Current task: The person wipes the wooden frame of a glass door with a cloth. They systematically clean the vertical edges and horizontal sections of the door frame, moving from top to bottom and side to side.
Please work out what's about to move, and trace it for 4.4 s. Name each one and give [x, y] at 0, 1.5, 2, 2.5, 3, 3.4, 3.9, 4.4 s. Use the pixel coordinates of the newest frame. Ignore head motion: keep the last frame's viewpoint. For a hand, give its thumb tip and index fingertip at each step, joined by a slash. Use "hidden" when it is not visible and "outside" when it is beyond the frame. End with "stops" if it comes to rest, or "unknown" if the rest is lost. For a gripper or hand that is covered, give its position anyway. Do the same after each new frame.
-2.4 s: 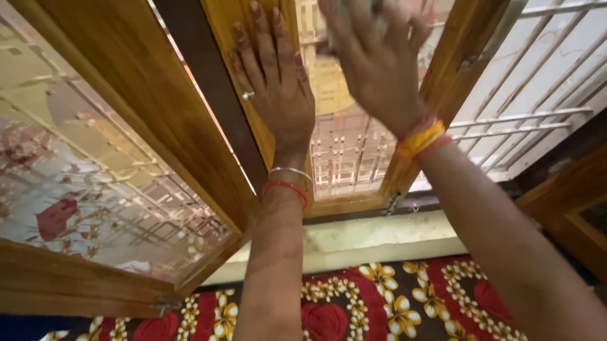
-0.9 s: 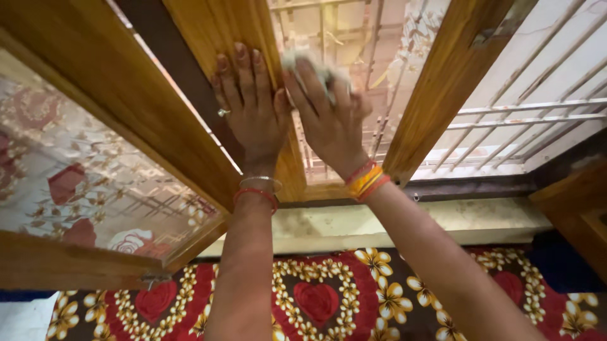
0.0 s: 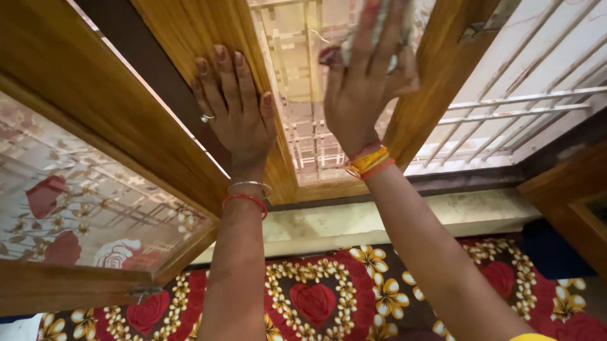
pale crumpled cleaning cloth: [377, 36] [308, 73] [304, 101] [376, 110] [368, 75] [326, 158] [310, 114] [322, 168]
left hand: [264, 89]/[238, 53] [261, 85]/[237, 53] [259, 87]/[236, 51] [260, 88]/[237, 51] [277, 109]/[248, 85] [280, 121]/[253, 100] stops
right hand: [345, 56]/[372, 18] [308, 102]/[289, 84] [299, 121]/[282, 100] [348, 121]/[369, 99] [345, 105]/[356, 77] [324, 168]/[302, 158] [310, 130]/[293, 116] [322, 179]/[294, 168]

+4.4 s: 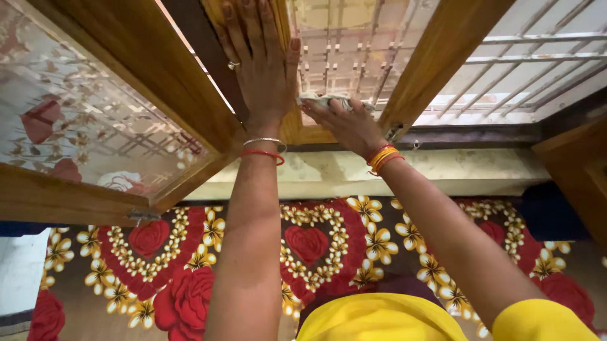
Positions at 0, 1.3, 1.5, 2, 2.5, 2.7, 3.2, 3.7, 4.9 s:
pale crumpled cleaning cloth: [334, 104] [391, 66] [380, 95] [351, 58] [343, 53] [325, 68] [329, 128] [367, 136] [357, 103]
left hand: [294, 41]/[263, 3] [296, 106]/[275, 49] [275, 84]/[276, 48] [285, 80]/[280, 47] [281, 82]/[279, 51] [295, 87]/[282, 51] [284, 87]/[280, 55] [284, 87]/[283, 53] [279, 80]/[275, 50]
right hand: [333, 116]/[303, 100] [357, 83]/[394, 55] [348, 113]/[380, 82] [349, 93]/[339, 61] [340, 78]/[323, 59] [327, 96]/[310, 76] [330, 149]/[315, 136] [363, 153]/[355, 133] [357, 118]/[333, 102]

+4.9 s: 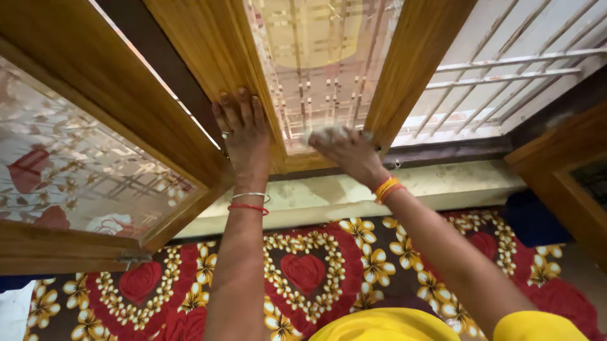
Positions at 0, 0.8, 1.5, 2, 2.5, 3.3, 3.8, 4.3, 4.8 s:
pale crumpled cleaning cloth: [334, 136] [319, 114] [309, 143] [347, 117] [377, 70] [379, 85] [352, 159] [337, 162] [295, 169]
right hand: [335, 150]/[312, 137] [316, 132]/[293, 121] [312, 159]/[292, 149] [329, 133]/[323, 128] [360, 86]/[373, 62] [364, 87]/[390, 66] [337, 166]/[353, 149] [337, 181]/[336, 155] [302, 187]/[290, 168]

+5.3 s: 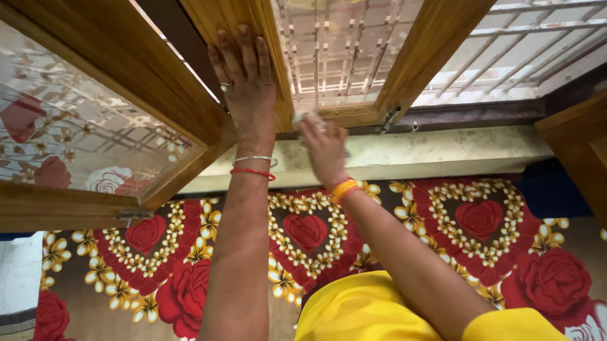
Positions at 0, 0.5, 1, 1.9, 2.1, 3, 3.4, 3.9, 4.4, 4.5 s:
pale crumpled cleaning cloth: [311, 125] [332, 120] [274, 43] [293, 41] [300, 90] [304, 119] [326, 122] [313, 123] [315, 123] [321, 126]
left hand: [261, 71]/[256, 39] [262, 75]/[259, 40] [267, 76]/[259, 39] [265, 75]/[260, 38] [273, 81]/[261, 43] [270, 82]/[262, 57] [272, 85]/[264, 59] [268, 93]/[268, 61] stops
right hand: [311, 141]/[302, 120] [331, 139]/[331, 118] [290, 69]/[282, 20] [292, 72]/[280, 33] [300, 110]/[289, 83] [306, 141]/[294, 116] [306, 128]/[299, 123] [306, 135]/[293, 118] [315, 131]/[299, 110] [321, 135]/[308, 112]

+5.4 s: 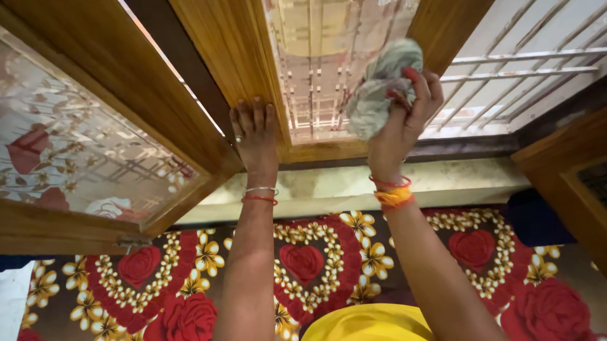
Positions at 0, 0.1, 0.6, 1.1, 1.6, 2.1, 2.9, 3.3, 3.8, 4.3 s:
pale crumpled cleaning cloth: [384, 87] [374, 71] [333, 120] [373, 50] [363, 76] [306, 111] [327, 122] [379, 61] [309, 59] [292, 36]
right hand: [391, 103]/[406, 74] [371, 90]/[389, 61] [339, 138]/[327, 121] [350, 81]/[371, 55] [339, 96]/[371, 72] [302, 132]/[291, 114] [327, 136]/[314, 123] [362, 91]/[364, 68] [307, 85]/[308, 63] [296, 66]/[289, 40]

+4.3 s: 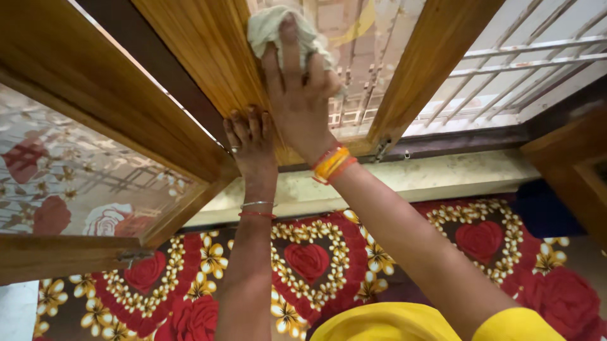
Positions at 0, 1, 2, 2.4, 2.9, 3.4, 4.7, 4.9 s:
pale crumpled cleaning cloth: [286, 40] [377, 90] [320, 155] [358, 153] [345, 159] [384, 127] outside outside
left hand: [266, 135]/[264, 112] [264, 134]/[263, 112] [262, 138]/[261, 115] [263, 137]/[263, 112] [266, 129]/[260, 107] [284, 143]/[271, 110] [583, 80]/outside outside
right hand: [292, 71]/[283, 45] [358, 107]/[371, 91] [325, 168]/[312, 158] [345, 172]/[351, 148] [349, 180]/[349, 153] [392, 156]/[394, 118] outside outside

